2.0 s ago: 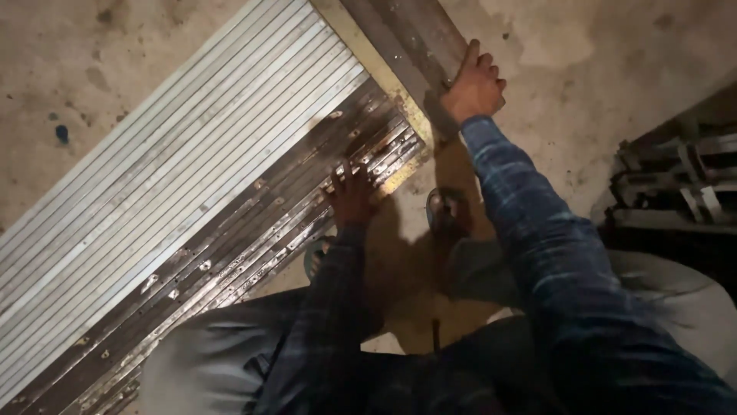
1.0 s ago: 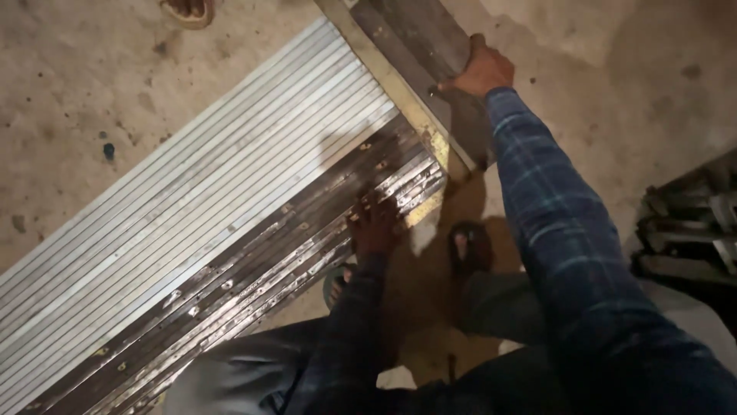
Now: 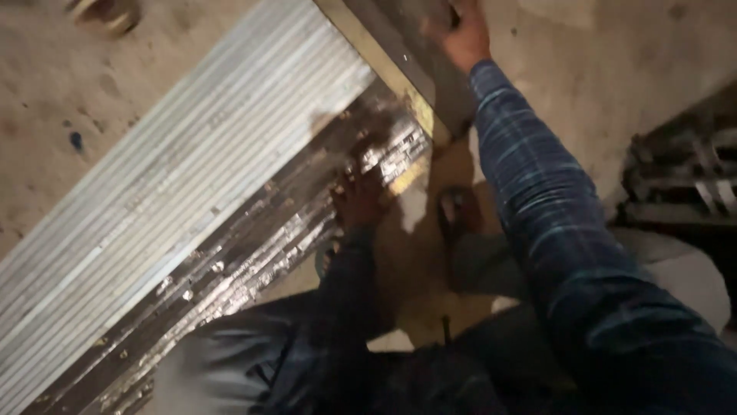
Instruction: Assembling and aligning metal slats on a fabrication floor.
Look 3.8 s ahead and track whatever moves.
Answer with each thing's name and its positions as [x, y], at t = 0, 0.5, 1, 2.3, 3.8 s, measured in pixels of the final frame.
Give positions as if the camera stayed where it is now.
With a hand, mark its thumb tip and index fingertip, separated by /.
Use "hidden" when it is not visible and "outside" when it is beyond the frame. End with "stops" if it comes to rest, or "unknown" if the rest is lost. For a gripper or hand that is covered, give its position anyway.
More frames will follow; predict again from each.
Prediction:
left hand: [393, 200]/[376, 172] [393, 204]/[376, 165] [393, 204]/[379, 171] [387, 208]/[389, 180] [198, 118]/[233, 121]
right hand: [431, 33]/outside [431, 158]/[445, 161] [421, 157]/[437, 159] [433, 158]/[429, 162] [425, 158]/[425, 158]

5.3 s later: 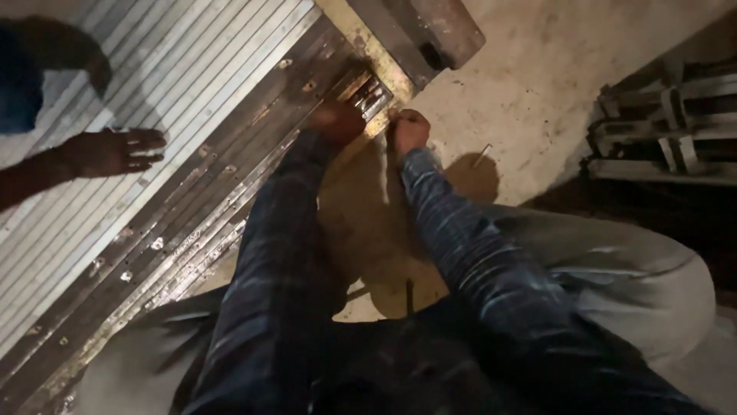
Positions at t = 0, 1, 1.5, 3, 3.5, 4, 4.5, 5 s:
left hand: [353, 123]/[348, 121] [353, 131]/[349, 133] [355, 131]/[348, 132] [367, 139]/[371, 124] [378, 142]/[372, 115] [380, 144]/[368, 107] stops

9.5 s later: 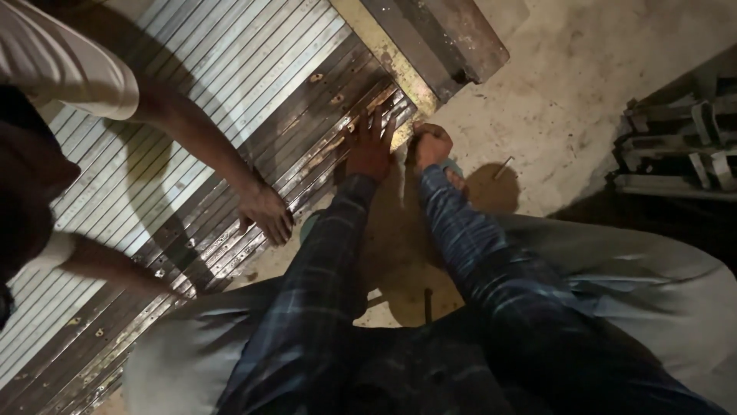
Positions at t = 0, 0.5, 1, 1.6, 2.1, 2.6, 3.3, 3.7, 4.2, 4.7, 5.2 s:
left hand: [394, 154]/[392, 116] [397, 156]/[392, 115] [394, 156]/[391, 116] [397, 156]/[393, 115] [372, 148]/[387, 124] [382, 152]/[388, 114] [374, 136]/[386, 125] [375, 134]/[385, 124] [363, 137]/[378, 125] [371, 131]/[372, 131] [381, 136]/[377, 137]
right hand: [419, 127]/[418, 128] [420, 129]/[418, 126] [416, 126]/[417, 125] [417, 125]/[419, 126] [424, 125]/[423, 128] [418, 120]/[416, 120] [410, 111]/[417, 129] stops

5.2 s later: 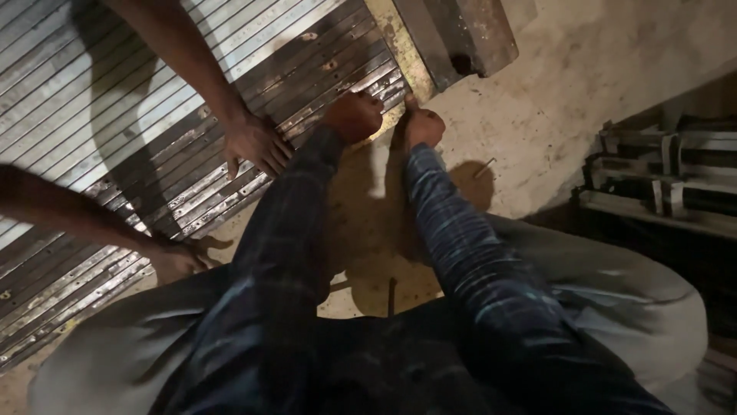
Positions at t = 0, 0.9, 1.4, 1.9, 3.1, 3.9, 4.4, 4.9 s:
left hand: [372, 116]/[367, 117] [373, 124]/[367, 118] [372, 113]/[362, 118] [373, 111]/[371, 111] [374, 143]/[360, 100] [375, 140]/[361, 99] [372, 142]/[367, 103] [367, 141]/[369, 106]

